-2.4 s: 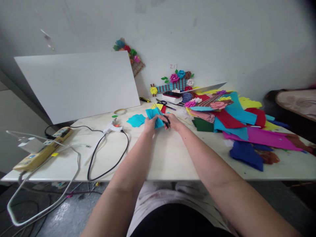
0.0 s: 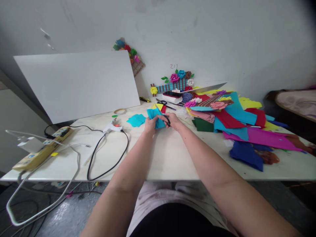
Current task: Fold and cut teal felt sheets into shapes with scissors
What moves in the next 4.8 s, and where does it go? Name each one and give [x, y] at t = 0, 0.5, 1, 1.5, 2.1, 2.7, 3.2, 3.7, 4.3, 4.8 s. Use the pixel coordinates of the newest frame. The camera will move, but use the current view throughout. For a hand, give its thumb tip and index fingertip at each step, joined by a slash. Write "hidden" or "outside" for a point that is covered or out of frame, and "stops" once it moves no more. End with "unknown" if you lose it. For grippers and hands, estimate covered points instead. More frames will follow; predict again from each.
black-handled scissors: [164, 117] [165, 115] [171, 114] [171, 118] [170, 121] [169, 121] [169, 125] stops
left hand: [160, 115]/[157, 117] [160, 114]/[157, 116] [160, 115]/[156, 114] [155, 112]/[152, 113] [155, 112]/[153, 112] [155, 112]/[153, 112] [155, 111]/[153, 112] [156, 112]/[154, 115] [153, 110]/[152, 118] [150, 111]/[150, 116]
right hand: [157, 118]/[163, 120] [158, 116]/[164, 119] [166, 114]/[170, 116] [172, 121]/[173, 119] [171, 122]/[174, 119] [169, 123]/[172, 122] [161, 114]/[163, 120] [163, 114]/[164, 118] [164, 112]/[166, 115] [161, 116]/[161, 116]

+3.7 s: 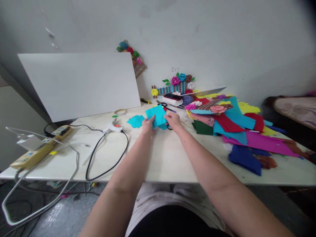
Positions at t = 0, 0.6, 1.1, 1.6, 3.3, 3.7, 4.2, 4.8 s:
folded teal felt sheet: [157, 115] [158, 115] [155, 115] hidden [157, 116] [160, 119] [163, 119] [163, 120]
right hand: [163, 116]/[165, 119] [165, 114]/[167, 117] [161, 118]/[162, 117] [163, 121]/[160, 119] [163, 118]/[163, 111] [163, 121]/[160, 113] [168, 117]/[165, 115] [168, 117]/[165, 115]

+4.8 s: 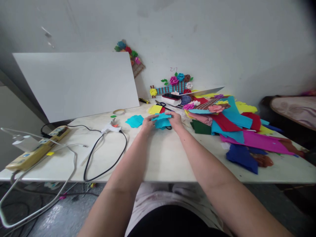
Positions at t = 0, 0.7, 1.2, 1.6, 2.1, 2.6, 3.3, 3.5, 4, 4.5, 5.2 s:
black-handled scissors: [168, 127] [168, 127] [168, 127] [168, 127] [168, 127] [168, 127] [168, 127] [168, 124] [168, 121] [174, 115] [179, 118]
folded teal felt sheet: [162, 120] [162, 119] [162, 121] [161, 121] [161, 121] [162, 116] [153, 117] [150, 118] [151, 118] [152, 118] [156, 118]
teal felt square: hidden hidden [147, 114] [139, 119] [140, 119] [135, 120] stops
left hand: [156, 120]/[158, 115] [157, 115]/[157, 117] [144, 120]/[145, 115] [137, 122]/[135, 116] [139, 119]/[138, 114] [158, 114]/[157, 115] [151, 114]/[149, 117] [147, 114]/[145, 117] [148, 115]/[145, 116] [150, 115]/[148, 116] [154, 115]/[153, 115]
right hand: [167, 117]/[164, 114] [168, 117]/[164, 115] [167, 116]/[166, 110] [166, 117]/[165, 111] [167, 117]/[164, 113] [165, 115]/[162, 111] [170, 118]/[168, 115] [167, 125]/[168, 121] [170, 124]/[170, 120] [175, 119]/[175, 117] [171, 114]/[173, 117]

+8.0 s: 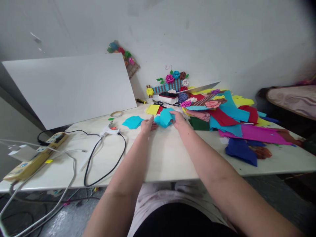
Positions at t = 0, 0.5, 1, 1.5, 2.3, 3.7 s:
folded teal felt sheet: [162, 120] [163, 120] [159, 120] [160, 118] [158, 120] [158, 112]
left hand: [155, 115]/[155, 120] [159, 120]/[157, 120] [153, 118]/[149, 117] [150, 118]/[144, 115] [146, 116]/[142, 112] [147, 113]/[144, 107]

